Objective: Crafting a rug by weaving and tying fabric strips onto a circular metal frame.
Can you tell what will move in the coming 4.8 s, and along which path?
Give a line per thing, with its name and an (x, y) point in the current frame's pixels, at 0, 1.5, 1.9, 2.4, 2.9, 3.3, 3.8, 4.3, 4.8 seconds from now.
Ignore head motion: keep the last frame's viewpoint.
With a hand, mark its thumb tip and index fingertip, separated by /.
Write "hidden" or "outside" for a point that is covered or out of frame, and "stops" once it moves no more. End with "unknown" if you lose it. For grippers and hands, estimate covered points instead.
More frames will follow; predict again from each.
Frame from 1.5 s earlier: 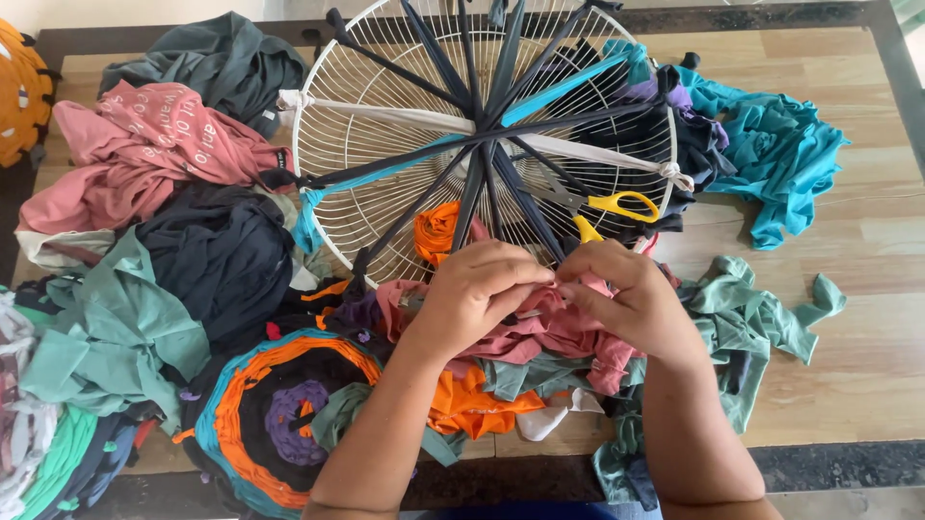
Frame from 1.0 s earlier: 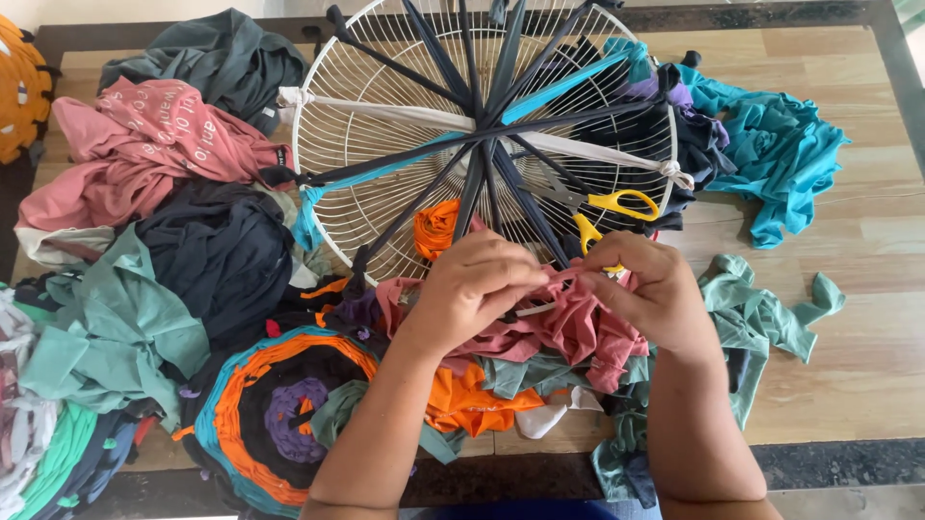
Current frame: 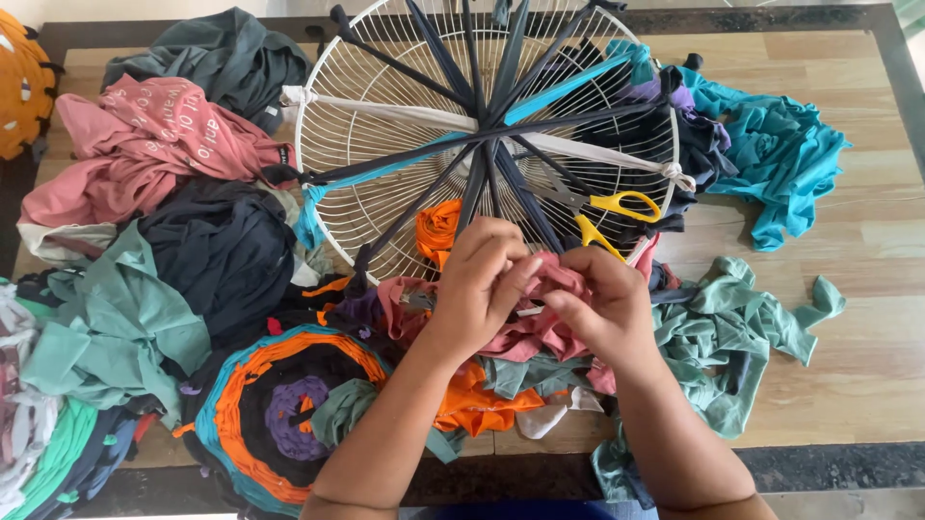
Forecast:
pink fabric strip: (546, 274) (547, 276) (553, 274) (563, 274) (561, 258) (555, 262) (552, 267) (555, 265) (560, 269)
left hand: (536, 257)/(522, 258) (529, 253)/(526, 267) (537, 260)/(532, 276) (541, 295)/(534, 274) (510, 272)/(509, 270) (526, 276)/(521, 276) (523, 276)/(517, 282) (535, 280)/(536, 275) (538, 289)/(542, 276)
right hand: (552, 294)/(554, 275) (547, 292)/(564, 258) (530, 314)/(550, 253) (593, 255)/(575, 248) (644, 248)/(633, 227) (568, 267)/(588, 263) (582, 268)/(587, 254) (563, 267)/(566, 248) (585, 258)/(577, 241)

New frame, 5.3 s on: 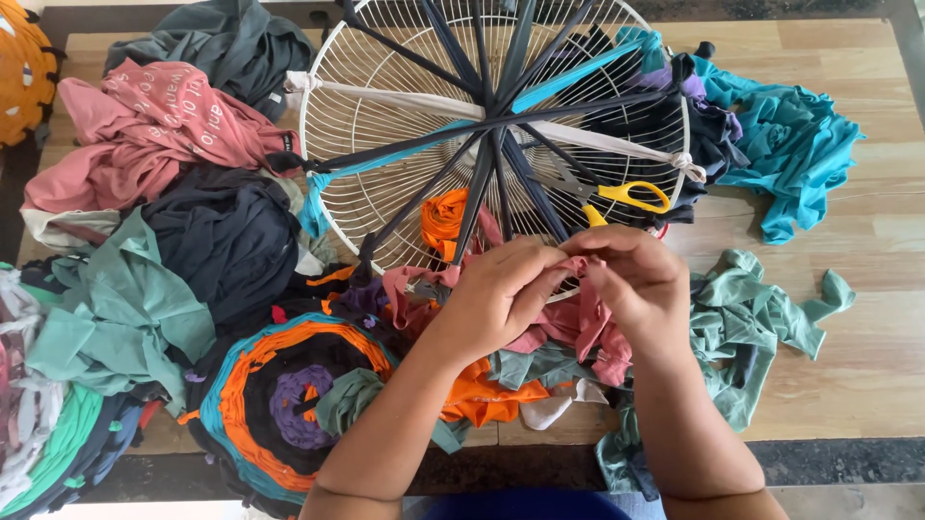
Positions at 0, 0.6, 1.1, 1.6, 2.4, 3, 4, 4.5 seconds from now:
pink fabric strip: (577, 269) (580, 270) (570, 274) (564, 292) (551, 219) (514, 265) (517, 253) (466, 313)
left hand: (565, 277)/(567, 260) (564, 278)/(560, 266) (560, 272)/(563, 270) (541, 279)/(528, 298) (245, 194)/(258, 209) (421, 210)/(441, 232) (480, 244)/(508, 241) (421, 231)/(445, 251)
right hand: (591, 267)/(585, 244) (601, 269)/(592, 254) (585, 260)/(586, 241) (578, 295)/(584, 280) (771, 220)/(766, 195) (571, 282)/(569, 205) (601, 272)/(595, 256) (604, 278)/(580, 268)

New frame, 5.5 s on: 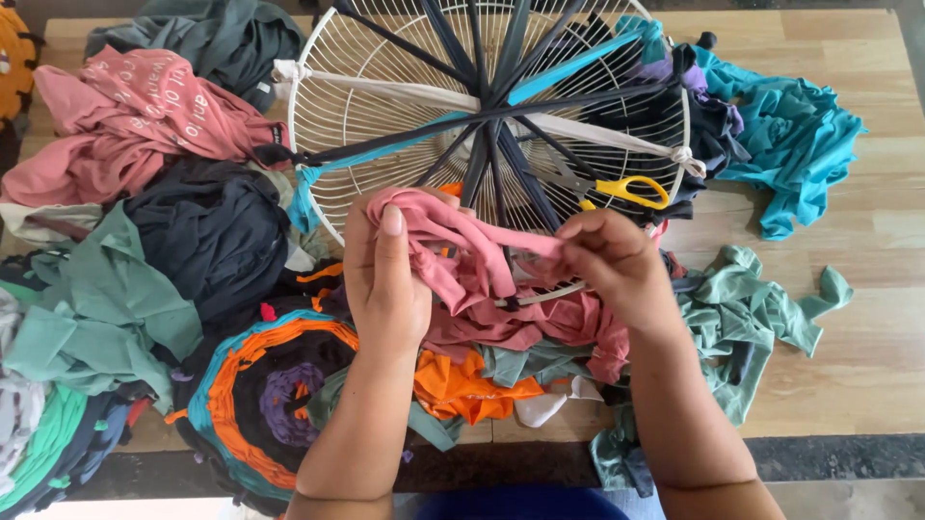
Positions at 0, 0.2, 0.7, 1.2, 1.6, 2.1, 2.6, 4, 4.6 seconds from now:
pink fabric strip: (462, 248) (468, 302) (559, 285) (533, 299) (537, 274) (528, 294) (534, 281) (526, 294) (516, 302)
left hand: (387, 212)/(414, 198) (416, 233)/(437, 214) (565, 300)/(557, 282) (551, 272)/(545, 257) (532, 291)/(509, 264) (535, 260)/(539, 246) (535, 251)/(541, 241) (547, 265)/(551, 253) (543, 258)/(549, 253)
right hand: (569, 250)/(563, 236) (585, 254)/(577, 253) (583, 271)/(560, 235) (571, 264)/(563, 248) (556, 253)/(555, 246) (575, 255)/(564, 238) (556, 255)/(553, 232) (564, 257)/(566, 245) (573, 244)/(567, 244)

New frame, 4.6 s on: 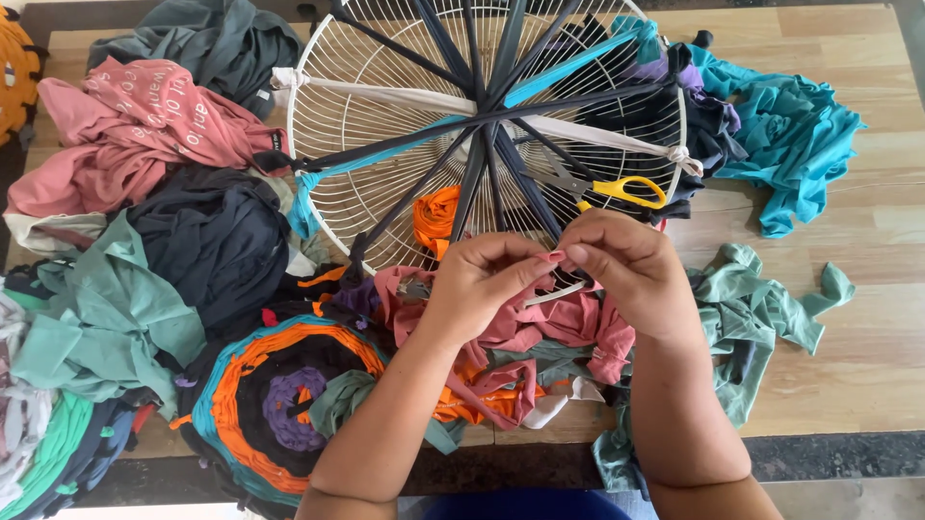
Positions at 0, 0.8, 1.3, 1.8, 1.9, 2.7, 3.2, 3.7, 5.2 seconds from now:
pink fabric strip: (517, 308) (508, 322) (505, 320) (500, 317) (501, 318) (512, 316) (560, 271) (559, 265) (569, 261)
left hand: (543, 264)/(550, 259) (546, 281)/(547, 268) (544, 278)/(548, 269) (543, 276)/(548, 266) (543, 272)/(548, 265) (543, 274)/(550, 273) (569, 272)/(561, 257) (563, 270)/(562, 261) (560, 272)/(550, 261)
right hand: (573, 250)/(567, 250) (558, 257)/(554, 252) (572, 272)/(562, 252) (567, 257)/(566, 253) (570, 260)/(573, 252) (571, 279)/(571, 265) (591, 262)/(591, 248) (579, 258)/(582, 244) (569, 267)/(572, 248)

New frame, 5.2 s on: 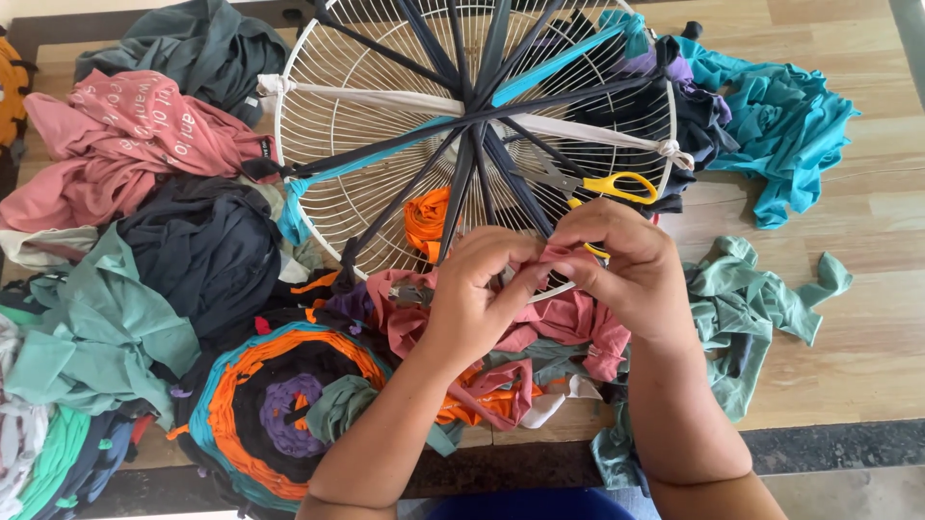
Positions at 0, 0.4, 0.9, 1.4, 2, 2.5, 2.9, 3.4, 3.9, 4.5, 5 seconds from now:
yellow-handled scissors: (582, 186) (582, 186) (582, 186) (582, 186) (582, 186) (582, 186) (582, 186) (582, 186) (582, 186) (582, 188) (645, 152)
pink fabric strip: (556, 260) (547, 260) (545, 261) (546, 248) (537, 253) (533, 258) (521, 260) (514, 286) (509, 292) (496, 299) (492, 310)
left hand: (549, 270)/(537, 260) (553, 277)/(546, 265) (553, 273)/(545, 255) (537, 262)/(535, 250) (528, 254)/(519, 248) (529, 256)/(526, 244) (532, 257)/(519, 235) (518, 259)/(518, 238) (522, 251)/(523, 241) (509, 234)/(510, 225) (523, 239)/(518, 231)
right hand: (557, 266)/(559, 246) (556, 259)/(562, 252) (549, 257)/(559, 254) (551, 262)/(551, 246) (548, 260)/(553, 246) (543, 264)/(551, 252) (552, 263)/(537, 240) (561, 260)/(544, 245) (532, 262)/(535, 246) (589, 234)/(597, 202) (610, 226)/(656, 176)

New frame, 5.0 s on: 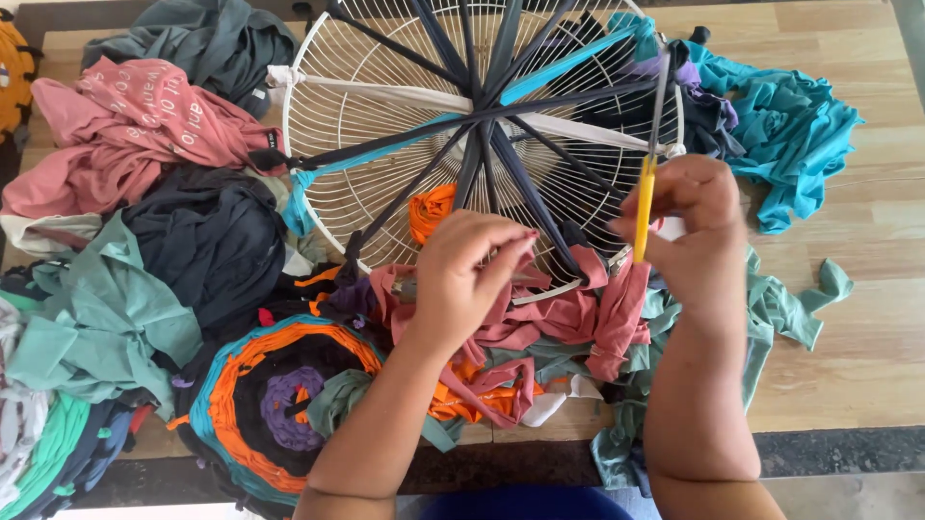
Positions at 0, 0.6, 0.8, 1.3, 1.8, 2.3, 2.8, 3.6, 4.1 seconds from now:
yellow-handled scissors: (650, 156) (597, 212) (601, 215) (526, 242) (517, 242) (513, 241) (515, 238) (606, 185) (565, 176)
pink fabric strip: (496, 311) (522, 294) (533, 287) (472, 299) (469, 301) (467, 301) (466, 301) (473, 302) (501, 318)
left hand: (528, 240)/(523, 232) (546, 264)/(542, 253) (539, 267)/(543, 253) (475, 227)/(483, 214) (473, 225)/(482, 213) (472, 223)/(477, 219) (465, 224)/(470, 217) (488, 230)/(495, 224) (542, 281)/(545, 274)
right hand: (614, 228)/(661, 180) (559, 255)/(598, 199) (561, 257)/(596, 204) (541, 278)/(534, 222) (533, 278)/(528, 221) (527, 272)/(527, 224) (528, 270)/(529, 225) (631, 224)/(634, 170) (599, 215)/(592, 198)

